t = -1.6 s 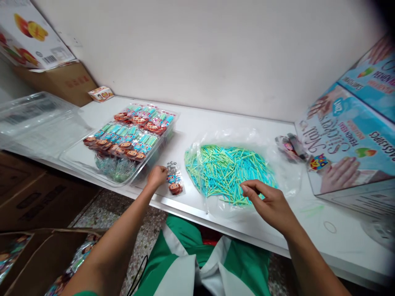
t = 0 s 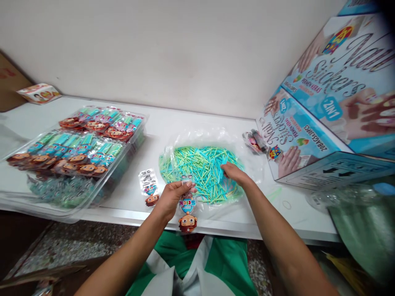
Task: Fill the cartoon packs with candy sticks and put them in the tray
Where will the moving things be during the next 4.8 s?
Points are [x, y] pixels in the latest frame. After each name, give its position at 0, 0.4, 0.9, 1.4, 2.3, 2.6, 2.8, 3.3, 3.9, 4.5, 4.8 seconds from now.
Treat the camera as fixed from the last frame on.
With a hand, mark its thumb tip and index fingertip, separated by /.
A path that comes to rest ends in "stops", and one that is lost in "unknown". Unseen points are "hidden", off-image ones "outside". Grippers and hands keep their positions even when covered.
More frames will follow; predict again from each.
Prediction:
cartoon candy pack: [188, 206] [201, 204] [205, 201] [187, 191] [190, 192] [191, 179] [196, 181] [194, 190] [186, 184] [193, 187] [199, 192]
bunch of blue candy sticks: [222, 171] [222, 174] [212, 175] [229, 172] [229, 166] [210, 172] [199, 175] [203, 175] [199, 178] [200, 181] [202, 186]
left hand: [193, 183]/[195, 186] [206, 183]/[209, 186] [207, 181]/[211, 183] [191, 175]/[192, 177] [196, 175]/[196, 178] [194, 162]/[195, 164] [195, 161]/[196, 163] [196, 169]/[195, 173] [192, 180]/[191, 183] [190, 186]/[194, 184] [200, 190]/[198, 191]
right hand: [222, 166]/[224, 170] [221, 163]/[219, 162] [213, 170]/[211, 175] [228, 169]/[229, 171] [231, 167]/[229, 167] [214, 177]/[210, 178] [204, 182]/[203, 184] [204, 173]/[200, 179] [206, 183]/[207, 183] [217, 188]/[201, 180] [215, 189]/[198, 171]

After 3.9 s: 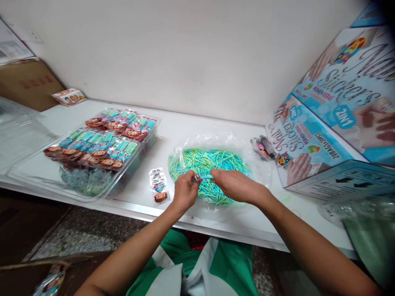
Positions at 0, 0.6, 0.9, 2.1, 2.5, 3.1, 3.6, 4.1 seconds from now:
cartoon candy pack: [196, 180] [202, 183] [207, 188] [202, 214] stops
bunch of blue candy sticks: [207, 177] [208, 181] [209, 185] [206, 189] [206, 184] [206, 185] [208, 187] [209, 189]
left hand: [200, 179]/[199, 182] [198, 184]/[202, 183] [207, 189]/[206, 190] [211, 186]/[212, 190] [213, 188]/[212, 192] [212, 190]/[212, 194] [212, 190]/[213, 196] [214, 192]/[214, 198]
right hand: [213, 182]/[215, 182] [224, 188]/[208, 180] [222, 188]/[206, 171] [213, 180]/[213, 184] stops

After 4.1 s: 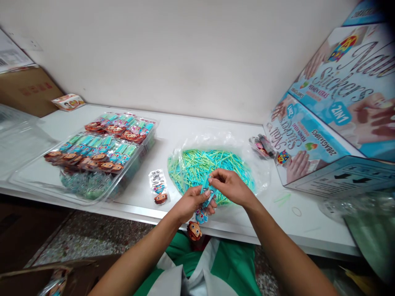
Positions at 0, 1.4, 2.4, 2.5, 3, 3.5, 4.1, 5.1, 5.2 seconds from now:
cartoon candy pack: [201, 215] [200, 211] [192, 189] [191, 191] [153, 194] [46, 171] hidden hidden hidden
bunch of blue candy sticks: [208, 189] [208, 189] [195, 185] [194, 186] hidden hidden hidden hidden hidden
left hand: [213, 192]/[213, 197] [211, 192]/[212, 198] [199, 194]/[199, 179] [198, 196]/[197, 179] [147, 190]/[156, 182] [38, 166]/[36, 160] [72, 176]/[73, 176] [152, 179]/[151, 180] [151, 176]/[151, 178]
right hand: [211, 180]/[210, 183] [209, 174]/[206, 175] [205, 183]/[202, 184] [204, 184]/[200, 184] [196, 185]/[193, 186] [202, 181]/[202, 180] [206, 181]/[206, 179] [229, 181]/[230, 188] [229, 181]/[231, 188]

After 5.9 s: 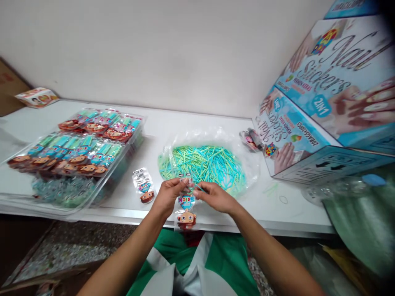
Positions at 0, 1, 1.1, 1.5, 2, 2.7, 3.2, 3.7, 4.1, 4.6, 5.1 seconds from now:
cartoon candy pack: [186, 206] [187, 195] [184, 185] [190, 170] [193, 174] [196, 178] [197, 182] [198, 215] [194, 210] stops
bunch of blue candy sticks: hidden [219, 165] [214, 166] [204, 170] [203, 169] [201, 176] [201, 179] [203, 189] [198, 178] [199, 181] [200, 184]
left hand: [189, 180]/[191, 183] [190, 174]/[191, 177] [187, 166]/[188, 168] [197, 161]/[196, 165] [199, 175]/[196, 176] [198, 180]/[198, 178] [201, 183]/[199, 183] [214, 189]/[211, 191] [203, 185]/[205, 187] [201, 183]/[201, 186] [201, 185]/[201, 188]
right hand: [198, 188]/[200, 193] [216, 165]/[216, 170] [214, 170]/[215, 173] [204, 176]/[205, 178] [208, 175]/[211, 175] [213, 182]/[200, 168] [211, 184]/[197, 164] [190, 168]/[192, 171] [202, 175]/[202, 176] [207, 176]/[207, 180] [205, 177]/[206, 181]

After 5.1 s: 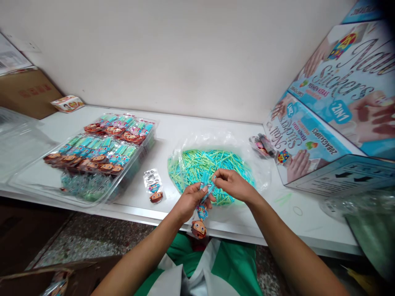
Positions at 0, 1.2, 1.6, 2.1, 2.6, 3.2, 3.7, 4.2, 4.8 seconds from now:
cartoon candy pack: [201, 214] [202, 216] [201, 215] [200, 216] [198, 204] [193, 191] [120, 188] [64, 177] hidden
bunch of blue candy sticks: [208, 187] [209, 192] [209, 192] [211, 192] [205, 193] [195, 186] hidden hidden hidden
left hand: [209, 188]/[209, 191] [211, 191]/[211, 195] [210, 190]/[211, 196] [214, 193]/[214, 200] [208, 192]/[205, 191] [196, 194]/[194, 177] [105, 185]/[115, 177] [62, 175]/[57, 175] [107, 181]/[104, 179]
right hand: [213, 180]/[214, 184] [213, 179]/[213, 182] [215, 178]/[211, 175] [212, 180]/[210, 184] [234, 154]/[229, 155] [204, 182]/[202, 185] [200, 179]/[200, 179] [202, 182]/[204, 182] [220, 182]/[215, 181]

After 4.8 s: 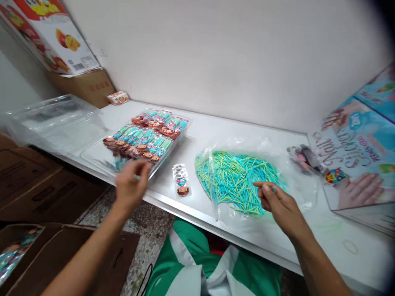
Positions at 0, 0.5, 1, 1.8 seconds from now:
cartoon candy pack: [181, 180] [185, 179] [195, 183] outside
left hand: [152, 167]/[148, 164] [187, 172]/[183, 173] [203, 184]/[203, 180] outside
right hand: [260, 188]/[252, 186] [292, 243]/[280, 236] [299, 278]/[280, 262] outside

